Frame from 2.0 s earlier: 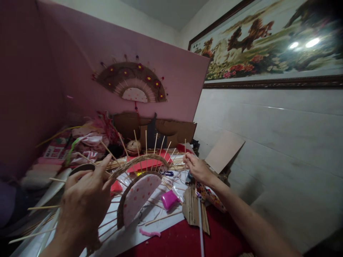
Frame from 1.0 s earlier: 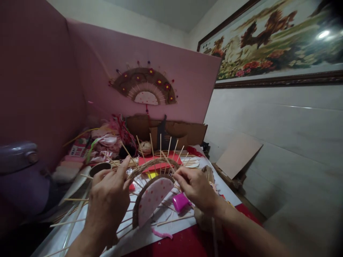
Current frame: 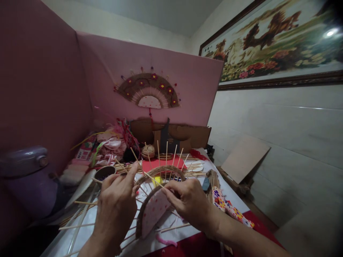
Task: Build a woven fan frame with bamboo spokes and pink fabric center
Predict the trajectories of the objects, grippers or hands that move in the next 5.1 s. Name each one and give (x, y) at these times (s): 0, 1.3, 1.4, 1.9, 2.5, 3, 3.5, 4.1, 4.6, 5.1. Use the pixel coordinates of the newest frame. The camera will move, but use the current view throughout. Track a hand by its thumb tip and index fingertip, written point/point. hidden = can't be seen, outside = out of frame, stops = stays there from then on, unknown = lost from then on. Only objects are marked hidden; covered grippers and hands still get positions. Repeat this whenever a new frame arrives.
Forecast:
bamboo stick: (156, 181) (157, 180) (158, 180) (163, 187) (163, 186) (161, 192) (163, 189) (163, 193) (164, 191) (159, 202)
right hand: (165, 189)/(165, 195) (174, 192)/(166, 187) (175, 194)/(166, 189) (178, 211)/(169, 206) (177, 209)/(168, 203) (177, 218)/(167, 212) (179, 212)/(169, 207) (179, 223)/(168, 215) (177, 219)/(167, 213) (172, 238)/(164, 228)

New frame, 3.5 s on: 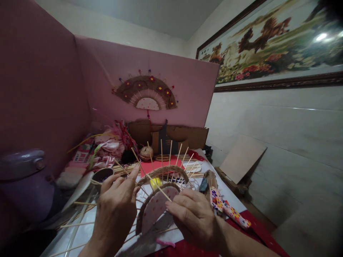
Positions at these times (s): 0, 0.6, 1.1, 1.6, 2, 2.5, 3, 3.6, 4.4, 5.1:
woven fan frame with bamboo spokes and pink center: (152, 195) (153, 195) (153, 196) (153, 196) (154, 196) (154, 196) (156, 196) (163, 199) stops
bamboo stick: (160, 189) (160, 193) (161, 192) (156, 203) (160, 193) (157, 197) (154, 206) (158, 202) (159, 197) (150, 207)
left hand: (136, 184)/(140, 165) (136, 184)/(144, 165) (138, 184)/(143, 165) (138, 184)/(142, 165) (138, 185)/(143, 166) stops
right hand: (176, 212)/(166, 207) (175, 223)/(165, 215) (174, 219)/(164, 213) (169, 238)/(161, 228) (173, 227)/(163, 217) (166, 236)/(158, 227) (166, 234)/(158, 234) (167, 235)/(160, 230) (167, 234)/(159, 224) (159, 236)/(151, 235)

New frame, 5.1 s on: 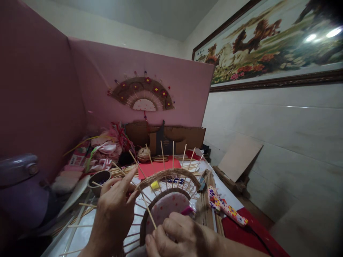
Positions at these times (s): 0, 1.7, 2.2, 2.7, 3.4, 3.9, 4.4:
woven fan frame with bamboo spokes and pink center: (160, 199) hidden (146, 172) (133, 186) (135, 197) stops
bamboo stick: (148, 208) (167, 194) (176, 190) stops
right hand: (156, 238)/(148, 237) (165, 190)/(166, 178) (180, 173)/(178, 173) (184, 168)/(183, 171) (186, 173)/(184, 176) (188, 175)/(183, 175) (188, 175)/(183, 176)

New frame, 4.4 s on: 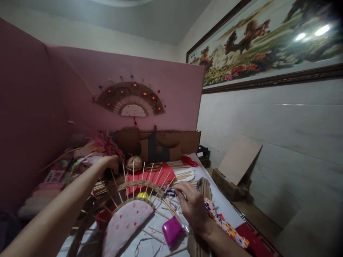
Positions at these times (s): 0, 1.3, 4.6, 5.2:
black yarn ball: (114, 170) (133, 202) (112, 173) (112, 173)
black yarn strand: hidden (160, 202) (255, 157) (171, 210)
left hand: (128, 156)/(127, 153) (129, 197)/(129, 190) (120, 143)/(121, 141) (150, 221)/(147, 237)
right hand: (178, 190)/(173, 191) (185, 204)/(185, 226) (318, 137)/(308, 149) (219, 189)/(225, 200)

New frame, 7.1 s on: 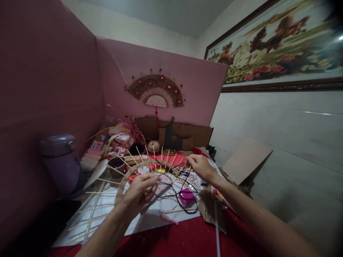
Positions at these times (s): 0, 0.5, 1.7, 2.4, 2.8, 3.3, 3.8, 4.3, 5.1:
black yarn strand: (176, 187) (171, 193) (164, 182) (170, 187) (167, 186) (167, 184) (167, 183) (166, 185) (166, 185)
left hand: (161, 177)/(159, 183) (160, 175)/(155, 186) (164, 179)/(163, 187) (162, 178)/(161, 178) (161, 176)/(158, 179) (163, 178)/(160, 179) (167, 184)/(163, 182) (168, 184)/(165, 183) (167, 185)/(166, 181)
right hand: (187, 157)/(188, 167) (159, 181)/(162, 185) (164, 179)/(162, 184) (168, 179)/(167, 182) (167, 183)/(167, 186) (167, 180)/(169, 183) (167, 178)/(169, 181) (164, 182)/(166, 187) (166, 185)/(167, 185)

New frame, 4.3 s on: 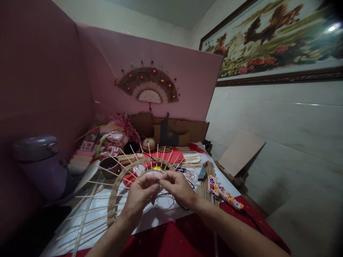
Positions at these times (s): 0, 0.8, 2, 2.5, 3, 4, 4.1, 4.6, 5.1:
left hand: (163, 184)/(160, 182) (162, 184)/(161, 180) (157, 186)/(163, 188) (164, 184)/(166, 185) (163, 182)/(163, 190) (165, 185)/(161, 192) (165, 185)/(162, 193) (163, 187)/(164, 191) (163, 184)/(163, 188)
right hand: (159, 182)/(161, 186) (161, 184)/(162, 185) (168, 189)/(166, 191) (164, 183)/(164, 184) (163, 183)/(165, 183) (168, 191)/(166, 194) (170, 192)/(166, 195) (166, 190)/(168, 192) (167, 186)/(168, 188)

